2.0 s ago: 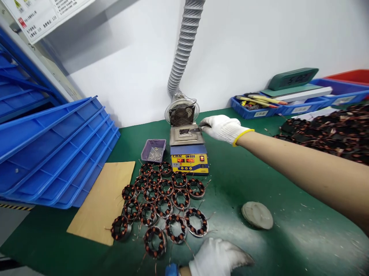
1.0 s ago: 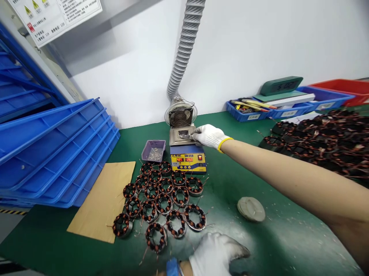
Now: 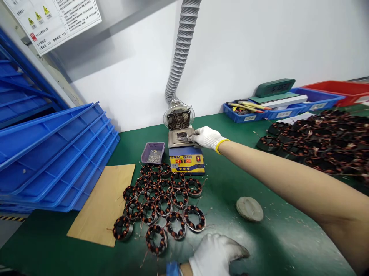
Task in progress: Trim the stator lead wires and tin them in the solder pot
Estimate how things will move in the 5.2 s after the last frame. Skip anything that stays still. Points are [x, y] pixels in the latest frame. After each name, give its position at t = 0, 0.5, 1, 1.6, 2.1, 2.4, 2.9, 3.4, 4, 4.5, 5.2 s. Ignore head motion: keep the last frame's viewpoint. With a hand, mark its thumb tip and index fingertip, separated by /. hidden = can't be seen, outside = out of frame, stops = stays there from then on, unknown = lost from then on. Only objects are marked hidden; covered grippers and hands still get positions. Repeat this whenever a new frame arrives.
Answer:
small metal scraper blade: [188, 138] [159, 144] [186, 147] [191, 151] stops
round white flux dish: [250, 209] [250, 209] [250, 209] [250, 209] [250, 209] [250, 209] [250, 209] [250, 209] [250, 209] [252, 212] [255, 216]
copper-wound stator: [194, 219] [194, 219] [194, 219] [203, 227] [256, 267] outside outside outside outside [288, 235] [282, 223]
left hand: outside/[247, 261] outside/[250, 260] outside/[247, 263] [207, 235]/[208, 232] [266, 257]/[238, 222] [241, 216]/[250, 253] [264, 249]/[246, 257] [244, 232]/[235, 243] [288, 267]/[276, 270] [254, 230]/[240, 192] [251, 226]/[249, 202]
right hand: [191, 140]/[191, 141] [159, 148]/[162, 145] [190, 151]/[187, 148] [246, 261]/[231, 238] outside/[231, 228] outside/[242, 267] outside/[252, 254] outside/[263, 254] outside/[291, 266] [287, 236]/[272, 223] [275, 220]/[274, 213]

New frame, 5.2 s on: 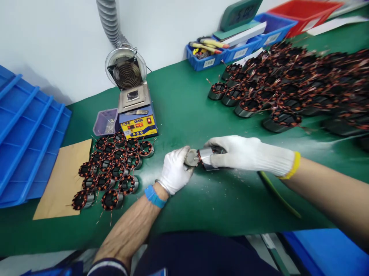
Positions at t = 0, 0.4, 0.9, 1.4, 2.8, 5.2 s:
copper-wound stator: [208, 158] [222, 156] [215, 164] [224, 153] [214, 141] [125, 74]
left hand: [189, 165]/[190, 148] [190, 165]/[190, 148] [189, 164]/[191, 149] [189, 164]/[190, 149] [168, 163]/[165, 160] unknown
right hand: [201, 158]/[205, 152] [215, 156]/[211, 149] [210, 158]/[208, 155] [212, 161]/[222, 140] [199, 151]/[218, 128] [121, 66]/[128, 74]

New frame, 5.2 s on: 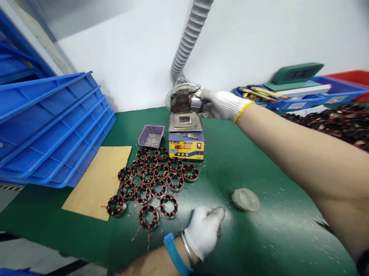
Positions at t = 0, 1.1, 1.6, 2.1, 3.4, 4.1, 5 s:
round white flux dish: [246, 200] [246, 200] [246, 200] [246, 200] [246, 200] [246, 200] [249, 207]
copper-wound stator: [195, 102] outside hidden hidden hidden hidden hidden
copper-wound stator: [175, 182] hidden hidden [174, 182] [308, 275] outside [285, 225]
right hand: [195, 95]/[197, 102] outside unknown

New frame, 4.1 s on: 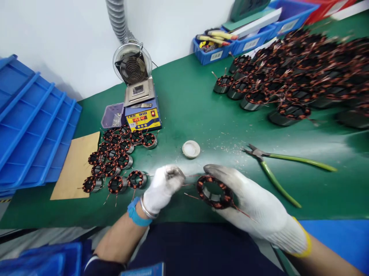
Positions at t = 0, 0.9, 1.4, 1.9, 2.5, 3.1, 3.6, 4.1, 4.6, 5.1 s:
round white flux dish: [191, 149] [195, 153] [197, 154] [198, 156] [198, 157] [198, 156] [197, 157] [197, 157] [191, 153] [191, 153]
copper-wound stator: [214, 192] [213, 158] [211, 155] [212, 159] [215, 158] [213, 154] [221, 154] [215, 153] [193, 100] [129, 72]
left hand: [191, 173]/[182, 183] [198, 159]/[192, 139] [199, 159]/[195, 141] [198, 160]/[197, 143] [198, 161]/[197, 143] [200, 160]/[198, 144] [198, 161]/[197, 144] [199, 159]/[196, 143] [202, 170]/[180, 142] [185, 169]/[181, 165]
right hand: [216, 196]/[205, 168] [219, 163]/[208, 149] [210, 163]/[206, 145] [212, 167]/[208, 148] [218, 166]/[208, 146] [214, 162]/[208, 144] [219, 162]/[213, 140] [215, 155]/[205, 150] [188, 100]/[182, 99] [131, 80]/[131, 84]

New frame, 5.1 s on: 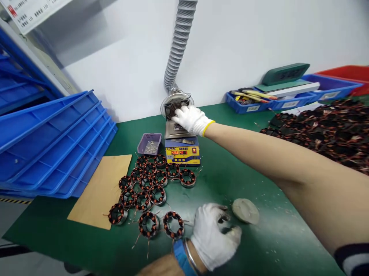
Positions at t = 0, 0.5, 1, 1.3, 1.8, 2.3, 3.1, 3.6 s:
copper-wound stator: [178, 112] [182, 106] [178, 113] [200, 147] [279, 273] hidden hidden hidden
left hand: [235, 231]/[228, 222] [235, 227]/[218, 235] [238, 229]/[222, 237] [247, 237]/[236, 224] [277, 248]/[279, 247] outside outside [178, 236]/[168, 213]
right hand: [179, 119]/[176, 120] [178, 115]/[185, 109] [174, 117]/[179, 117] unknown

